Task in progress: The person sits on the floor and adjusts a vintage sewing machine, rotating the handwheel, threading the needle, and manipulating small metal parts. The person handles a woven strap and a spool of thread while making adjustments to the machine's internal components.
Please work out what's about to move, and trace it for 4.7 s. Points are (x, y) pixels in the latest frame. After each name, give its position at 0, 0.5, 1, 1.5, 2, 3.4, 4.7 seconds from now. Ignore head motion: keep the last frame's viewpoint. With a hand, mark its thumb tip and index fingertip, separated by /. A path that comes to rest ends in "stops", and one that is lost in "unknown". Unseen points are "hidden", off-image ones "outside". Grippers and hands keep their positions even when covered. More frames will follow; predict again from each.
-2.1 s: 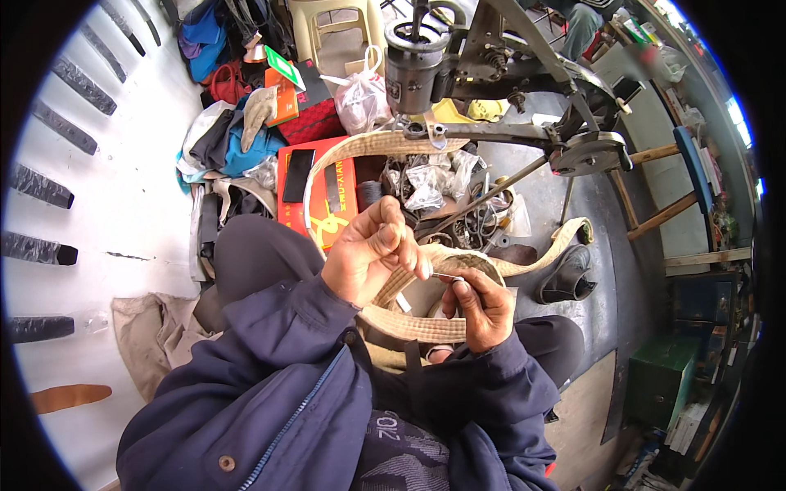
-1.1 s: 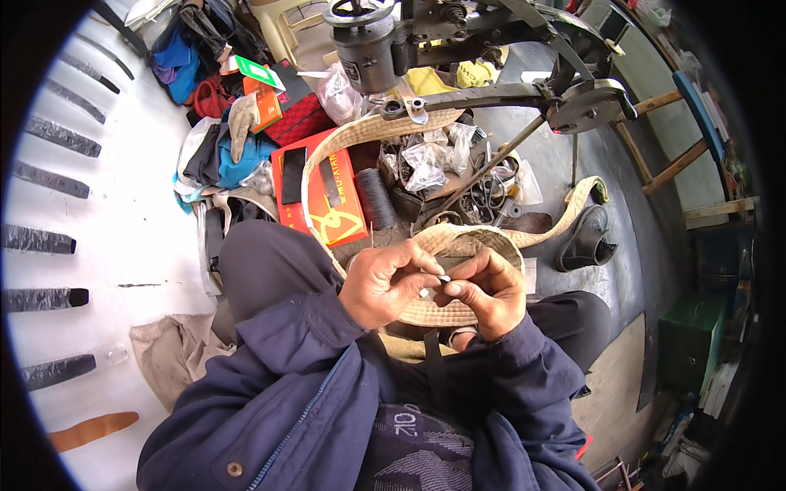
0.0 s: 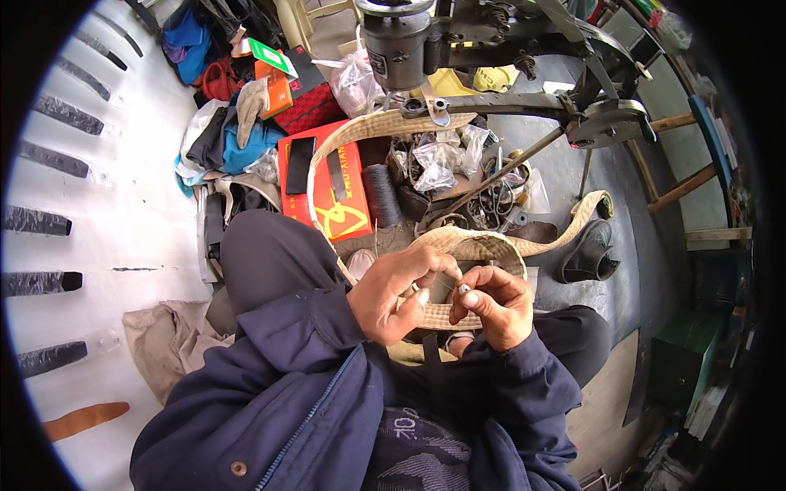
small metal bobbin: (464, 290) (461, 291) (452, 289) (454, 278) (473, 273) (463, 282) (452, 297)
left hand: (431, 303)/(448, 274) (449, 290)/(459, 274) (438, 290)/(450, 280) (442, 279)/(443, 270) (436, 261)/(432, 260) (456, 279)/(457, 269) (444, 292)/(448, 287)
right hand: (463, 295)/(460, 289) (465, 297)/(459, 287) (453, 303)/(453, 280) (455, 291)/(460, 274) (475, 279)/(471, 277) (462, 288)/(467, 279) (458, 302)/(462, 305)

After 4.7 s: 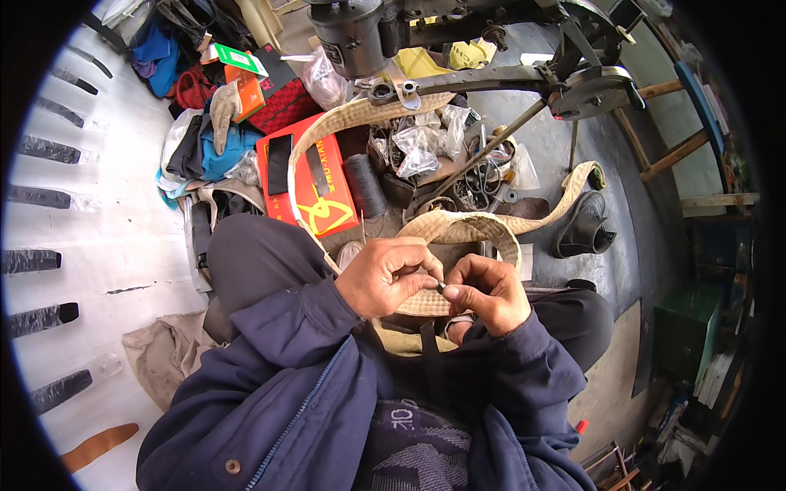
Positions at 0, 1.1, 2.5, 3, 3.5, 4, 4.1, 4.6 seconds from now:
small metal bobbin: (441, 286) (444, 268) (441, 270) (408, 246) (384, 218) (385, 276) (389, 295) (394, 312)
dark metal scissors: hidden hidden hidden (489, 186) (496, 190) (495, 322) (472, 318) (444, 336)
left hand: (433, 282)/(435, 276) (419, 250)/(416, 251) (429, 268)/(430, 263) (393, 247)/(395, 240) (375, 218)/(373, 219) (380, 275)/(380, 270) (384, 293)/(384, 286) (390, 312)/(394, 302)
right hand: (448, 291)/(453, 294) (443, 275)/(452, 270) (483, 239)/(482, 242) (482, 195)/(492, 190) (488, 199)/(495, 207) (461, 337)/(490, 309) (448, 355)/(478, 325) (432, 370)/(462, 338)

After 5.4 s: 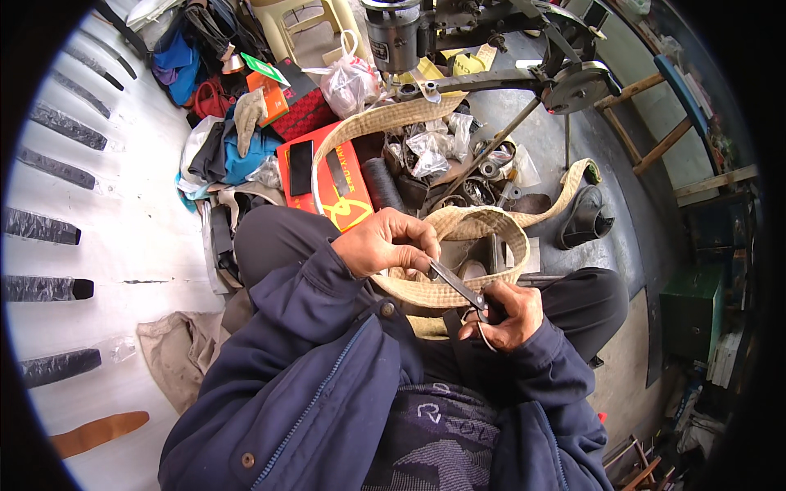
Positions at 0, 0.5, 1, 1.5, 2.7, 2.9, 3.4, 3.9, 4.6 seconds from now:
small metal bobbin: (432, 271) (432, 273) (412, 216) (354, 203) (289, 150) (301, 166) (301, 169) (326, 165) (341, 164)
dark metal scissors: (472, 298) (477, 301) (519, 270) (422, 294) (489, 211) (491, 206) hidden hidden hidden
left hand: (429, 267)/(432, 261) (429, 270)/(432, 266) (409, 221)/(412, 214) (369, 213)/(364, 204) (286, 152)/(290, 146) (293, 164)/(294, 159) (299, 169)/(296, 168) (319, 168)/(315, 164) (334, 169)/(329, 164)
right hand: (461, 335)/(486, 303) (464, 331)/(490, 303) (509, 299)/(492, 291) (444, 314)/(400, 335) (477, 212)/(481, 235) (488, 199)/(494, 207) (499, 175)/(505, 176) (514, 85)/(532, 64) (447, 101)/(446, 89)

